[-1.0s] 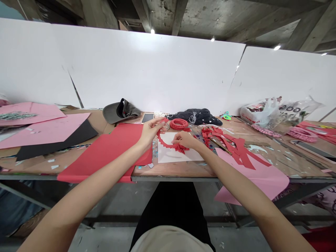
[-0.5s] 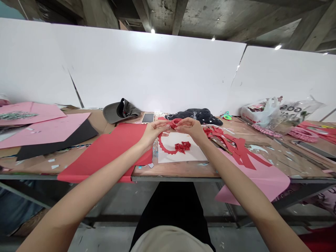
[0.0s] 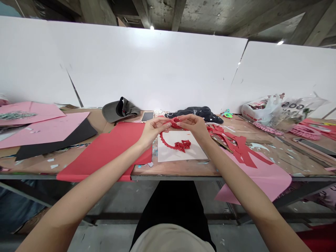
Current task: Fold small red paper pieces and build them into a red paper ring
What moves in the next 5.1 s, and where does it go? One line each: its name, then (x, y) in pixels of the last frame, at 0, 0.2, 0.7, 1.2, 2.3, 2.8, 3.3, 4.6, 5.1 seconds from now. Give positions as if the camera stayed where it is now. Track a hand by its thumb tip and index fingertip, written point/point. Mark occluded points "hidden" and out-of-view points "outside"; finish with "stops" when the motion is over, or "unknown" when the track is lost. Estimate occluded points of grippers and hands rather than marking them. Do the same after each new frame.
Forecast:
curved red paper chain: (162, 139) (168, 132) (169, 127) (168, 127) (167, 132) (164, 137) (163, 137) (161, 141) (160, 143)
right hand: (179, 124)/(179, 120) (179, 122)/(179, 120) (178, 125)/(178, 125) (179, 125)/(178, 124) (178, 126)/(178, 125) (178, 126)/(178, 126) (178, 126)/(178, 127) (176, 126)/(175, 125) (184, 141)/(182, 140)

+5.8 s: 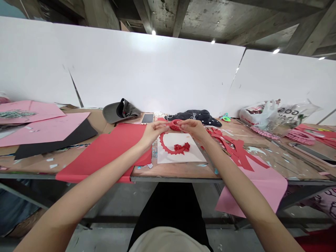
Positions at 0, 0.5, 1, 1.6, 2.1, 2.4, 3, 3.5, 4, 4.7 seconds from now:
curved red paper chain: (162, 142) (162, 142) (163, 142) (163, 141) (166, 136) (166, 135) (166, 135) (167, 135) (166, 135) (162, 140)

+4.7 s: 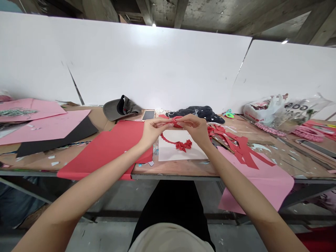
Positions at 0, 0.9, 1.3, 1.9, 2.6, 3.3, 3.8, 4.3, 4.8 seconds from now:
small folded red paper piece: hidden hidden (180, 137) (178, 121) (176, 123) (176, 123) hidden hidden hidden
left hand: (174, 126)/(173, 122) (167, 121)/(166, 117) (167, 121)/(166, 118) (172, 123)/(170, 121) (175, 127)/(173, 123) (175, 127)/(175, 124) (170, 121)/(168, 117) (163, 117)/(161, 113) (164, 117)/(162, 114)
right hand: (178, 124)/(177, 122) (182, 141)/(178, 143) (179, 135)/(179, 137) (180, 124)/(181, 122) (180, 124)/(178, 122) (180, 125)/(177, 125) (180, 122)/(178, 119) (178, 145)/(178, 145) (180, 143)/(180, 141)

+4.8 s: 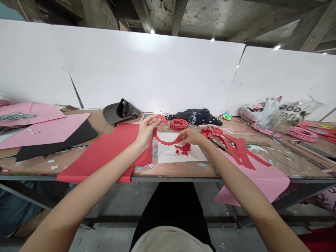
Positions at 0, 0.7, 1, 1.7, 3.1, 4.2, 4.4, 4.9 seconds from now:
curved red paper chain: (158, 139) (159, 142) (161, 143) (164, 141) (165, 137) (165, 136) (164, 137) (163, 138)
small folded red paper piece: (177, 143) (178, 123) (179, 122) (176, 123) (176, 125) stops
left hand: (163, 120)/(161, 117) (169, 125)/(168, 122) (171, 127)/(171, 124) (172, 129)/(171, 125) (174, 130)/(172, 126) stops
right hand: (179, 145)/(179, 143) (180, 123)/(179, 122) (182, 123)/(181, 119) (180, 124)/(180, 122) (179, 127)/(179, 125) (180, 127)/(178, 128) stops

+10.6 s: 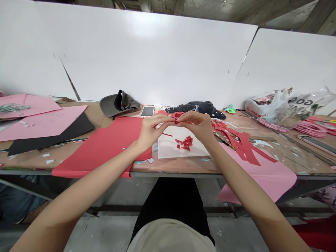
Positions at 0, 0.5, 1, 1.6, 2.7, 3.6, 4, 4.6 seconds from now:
curved red paper chain: (163, 133) (161, 136) (159, 141) (157, 140) (157, 140) (157, 140) (159, 137) (164, 132)
small folded red paper piece: hidden hidden hidden hidden (173, 133) (179, 118) (176, 117) (176, 118)
left hand: (172, 123)/(176, 122) (174, 123)/(176, 120) (175, 122)/(175, 121) (172, 119)/(168, 121) (173, 121)/(172, 121) (173, 122)/(172, 121) (174, 122)/(173, 120) (176, 123)/(174, 119)
right hand: (177, 125)/(179, 122) (178, 122)/(178, 121) (174, 122)/(174, 122) (178, 140)/(178, 138) (176, 130)/(171, 127) (179, 120)/(180, 118) stops

